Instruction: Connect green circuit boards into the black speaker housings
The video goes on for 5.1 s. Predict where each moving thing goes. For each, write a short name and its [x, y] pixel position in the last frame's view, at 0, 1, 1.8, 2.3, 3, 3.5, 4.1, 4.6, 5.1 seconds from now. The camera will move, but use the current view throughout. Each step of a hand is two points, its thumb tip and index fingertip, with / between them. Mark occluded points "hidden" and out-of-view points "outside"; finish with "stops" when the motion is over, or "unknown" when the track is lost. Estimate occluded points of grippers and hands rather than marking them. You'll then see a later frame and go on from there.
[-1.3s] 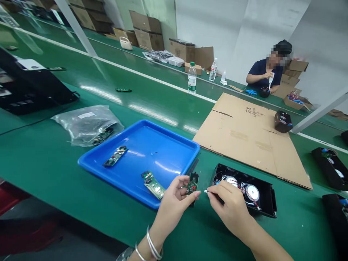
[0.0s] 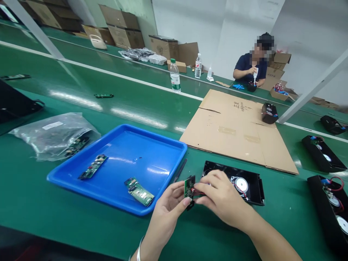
green circuit board: [190, 191] [218, 181] [220, 184] [217, 185] [217, 182] [220, 178] [221, 178] [222, 179] [223, 182]
left hand: [189, 196]/[188, 185] [223, 186]/[219, 178] [224, 186]/[227, 180] [222, 185]/[224, 181] [220, 186]/[218, 183] [223, 180]/[218, 180] [226, 180]/[221, 181] [227, 180]/[222, 178] [228, 183]/[227, 180]
right hand: [201, 191]/[197, 190] [228, 183]/[226, 187] [224, 185]/[225, 187] [223, 184]/[224, 186] [237, 174]/[232, 173] [230, 180]/[229, 184] [228, 183]/[227, 187] [229, 181]/[228, 190] [228, 183]/[225, 176]

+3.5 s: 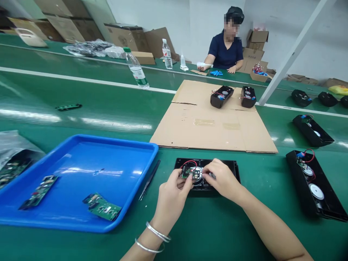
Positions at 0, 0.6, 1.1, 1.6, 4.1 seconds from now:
left hand: [193, 176]/[189, 176] [195, 175]/[191, 177] [196, 174]/[193, 174] [196, 178]/[198, 175] unknown
right hand: [204, 173]/[203, 177] [202, 176]/[201, 181] [201, 175]/[203, 183] [203, 176]/[199, 170] [220, 107]/[221, 100]

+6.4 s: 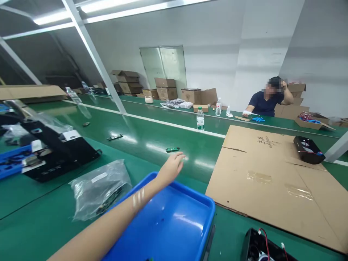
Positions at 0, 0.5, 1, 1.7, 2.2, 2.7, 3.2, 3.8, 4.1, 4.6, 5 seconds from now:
green circuit board: [173, 149] [178, 152] [207, 209] outside hidden hidden hidden hidden outside outside outside
black speaker housing: [269, 249] outside outside outside stops
left hand: [179, 164]/[185, 159] [181, 155]/[179, 152] [204, 213]/[208, 194] outside outside outside outside outside outside outside outside

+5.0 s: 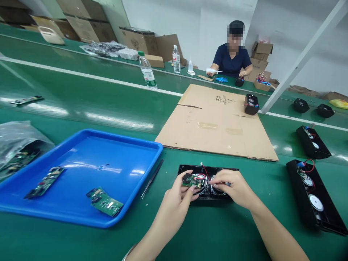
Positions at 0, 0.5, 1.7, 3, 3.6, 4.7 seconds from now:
green circuit board: [193, 181] [195, 181] [201, 183] [198, 188] [191, 181] [201, 186]
left hand: [195, 184]/[192, 172] [196, 185]/[193, 168] [201, 190]/[202, 172] [198, 192]/[204, 181] [195, 185]/[192, 175] [201, 189]/[207, 180]
right hand: [213, 185]/[207, 188] [207, 187]/[203, 190] [206, 187]/[206, 193] [207, 183]/[200, 181] [214, 175]/[210, 180] [205, 184]/[205, 180]

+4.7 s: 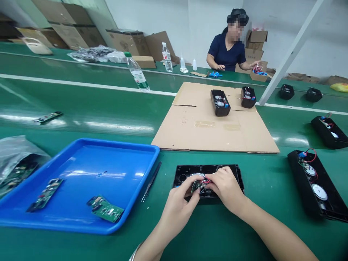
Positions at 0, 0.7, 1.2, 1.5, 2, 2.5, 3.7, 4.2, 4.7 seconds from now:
green circuit board: [199, 186] [193, 179] hidden hidden hidden hidden hidden hidden hidden
black speaker housing: [208, 183] [206, 184] [260, 113] [275, 124] [291, 124] stops
black speaker housing: [220, 102] [220, 102] [220, 102] [220, 102] [220, 101] [210, 157] [213, 170] stops
left hand: [199, 188]/[205, 179] [197, 181]/[193, 175] [196, 138]/[194, 135] [202, 130]/[201, 125] [220, 117]/[218, 112] [190, 170]/[190, 171] [180, 187]/[192, 182] [179, 184]/[191, 169] [183, 183]/[188, 187]
right hand: [203, 183]/[204, 179] [224, 205]/[212, 167] [258, 124]/[270, 116] [273, 127]/[285, 124] [246, 166]/[240, 153] [235, 152]/[224, 136] [233, 164]/[242, 153] [234, 164]/[242, 156] [233, 163]/[240, 153]

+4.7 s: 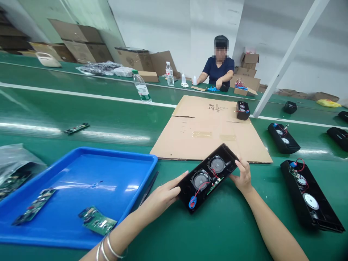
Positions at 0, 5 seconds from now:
black speaker housing: [208, 178] [207, 193]
left hand: [179, 193]/[183, 197] [170, 197]/[179, 204]
right hand: [228, 172]/[234, 162] [233, 160]/[233, 154]

